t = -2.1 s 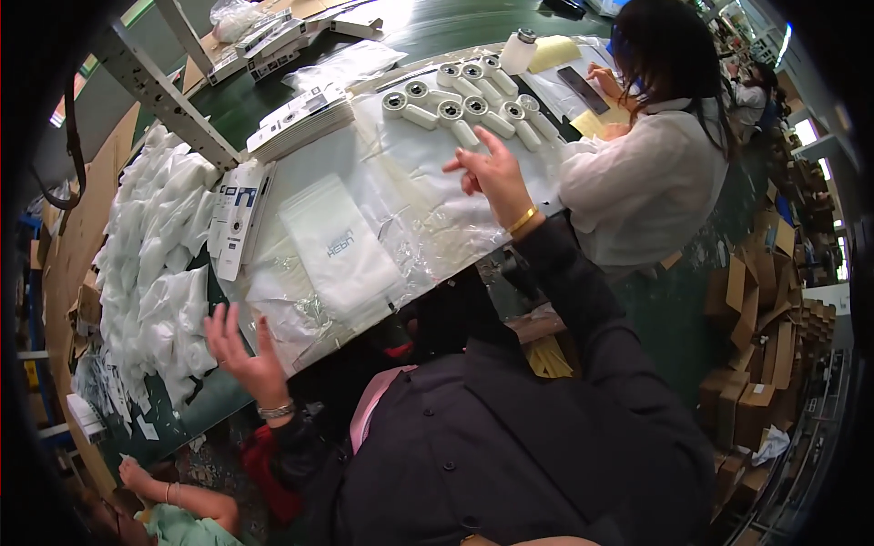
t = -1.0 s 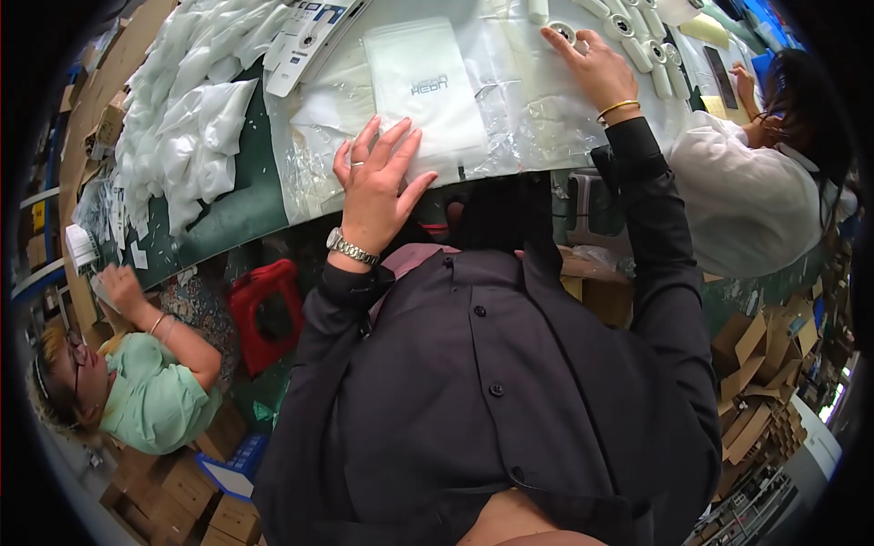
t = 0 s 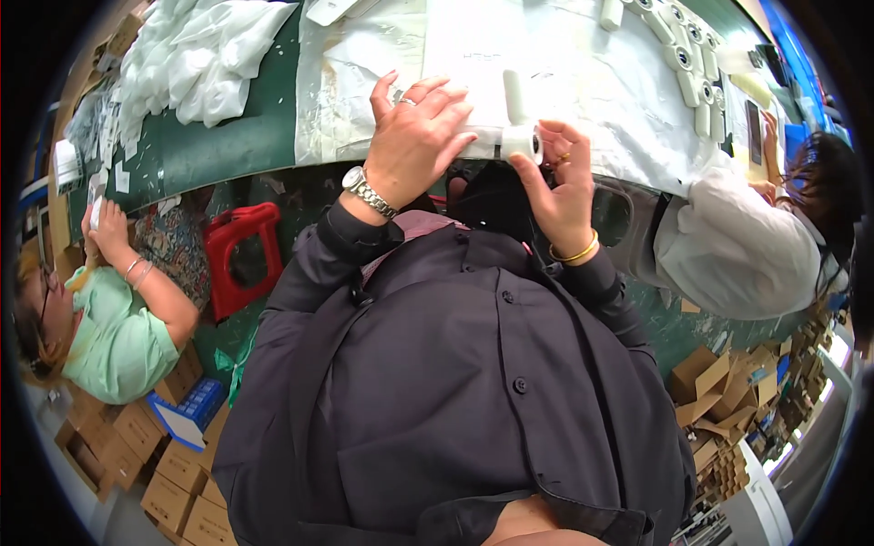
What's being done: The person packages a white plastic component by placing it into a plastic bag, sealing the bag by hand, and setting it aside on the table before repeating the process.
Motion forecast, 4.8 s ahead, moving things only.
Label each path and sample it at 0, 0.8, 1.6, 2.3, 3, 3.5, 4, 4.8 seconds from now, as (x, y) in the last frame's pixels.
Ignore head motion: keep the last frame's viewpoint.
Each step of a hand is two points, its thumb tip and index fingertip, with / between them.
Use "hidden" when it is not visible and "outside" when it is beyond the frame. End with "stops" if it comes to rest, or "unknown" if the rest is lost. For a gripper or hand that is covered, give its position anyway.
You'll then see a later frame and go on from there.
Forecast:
white handheld mini fan: (519, 126) (499, 155) (494, 127) (469, 68) (467, 69) (468, 73) (469, 71) (460, 79)
frosted plastic bag: (478, 68) (480, 68) (483, 56) (470, 72) (476, 90) stops
left hand: (466, 131)/(469, 109) (469, 101)/(471, 94) (461, 110)/(456, 88) (453, 132)/(462, 127) (441, 152)/(439, 165) (443, 142)/(443, 156) (441, 144)/(442, 155) (433, 150)/(431, 166)
right hand: (515, 156)/(544, 120) (495, 187)/(521, 135) (481, 152)/(504, 107) (477, 86)/(500, 50) (520, 163)/(525, 142) (529, 151)/(538, 149) (594, 202)/(599, 200) (452, 173)/(457, 164)

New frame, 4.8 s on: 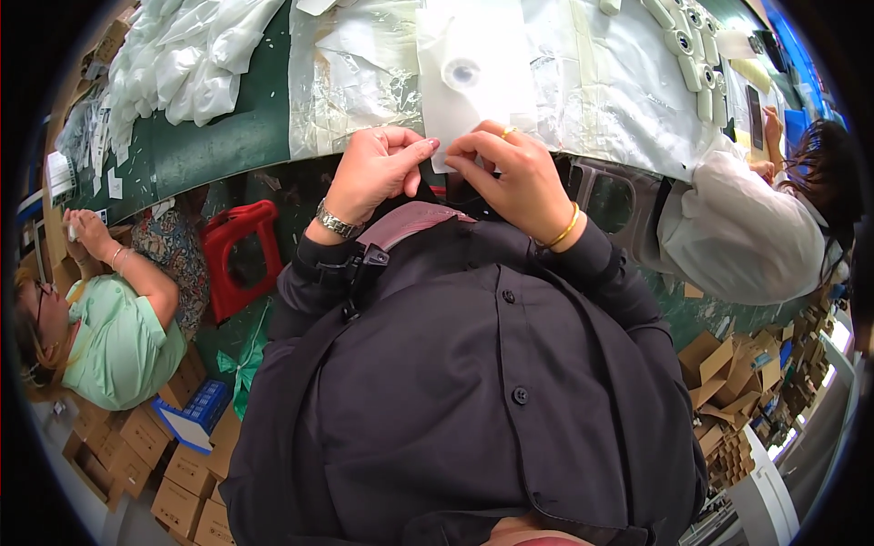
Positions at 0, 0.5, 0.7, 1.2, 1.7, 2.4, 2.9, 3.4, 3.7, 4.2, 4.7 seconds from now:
white handheld mini fan: (459, 64) (456, 68) (459, 67) (460, 65) (462, 60) (458, 66) (464, 62) (489, 68) (427, 55) (132, 51) hidden
frosted plastic bag: (472, 85) (466, 81) (467, 80) (464, 85) (468, 81) (465, 60) (473, 56) (491, 59) (429, 46) (132, 47) (162, 17)
left hand: (433, 140)/(431, 157) (430, 144)/(431, 160) (427, 137)/(430, 151) (401, 143)/(400, 148) (400, 133)/(444, 108) (436, 79)/(426, 93) (441, 66)/(421, 85) (498, 94)/(467, 40) (431, 71)/(394, 33) (156, 56)/(126, 60) (194, 16)/(160, 3)
right hand: (454, 163)/(459, 153) (440, 164)/(450, 157) (460, 164)/(469, 161) (637, 134)/(641, 129) (523, 140)/(520, 124) (502, 81)/(508, 88) (500, 74)/(511, 89) (534, 75)/(549, 60) (544, 81)/(556, 64) (525, 81)/(524, 59) (531, 70)/(527, 57)

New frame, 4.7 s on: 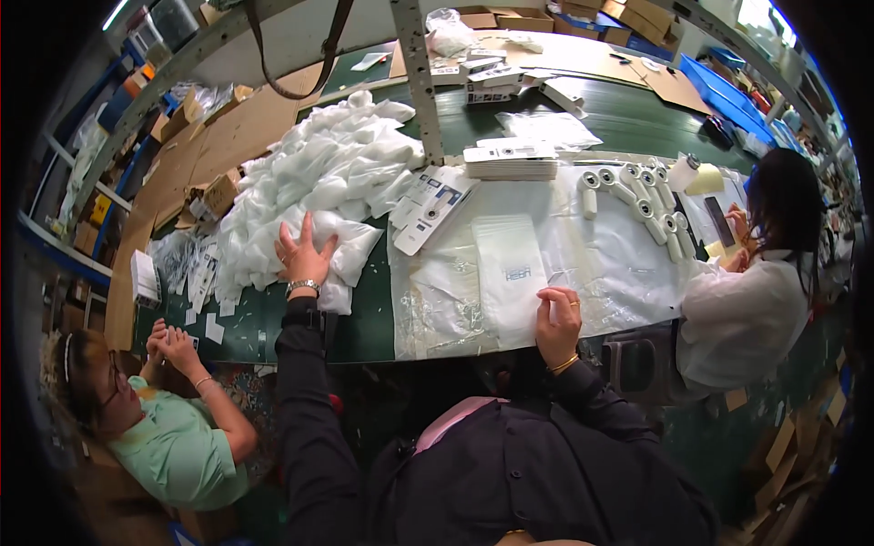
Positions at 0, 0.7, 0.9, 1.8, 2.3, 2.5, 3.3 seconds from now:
left hand: (333, 238)/(306, 212) (431, 439)/(425, 432) (439, 450)/(436, 451) (488, 489)/(478, 492) (496, 487)/(489, 477) (489, 478)/(480, 473) (486, 466)/(474, 448)
right hand: (548, 300)/(544, 295) (528, 382)/(520, 383) (496, 411)/(484, 416) (465, 474)/(461, 468) (498, 480)/(502, 476) (504, 479)/(501, 475) (504, 479)/(493, 478)

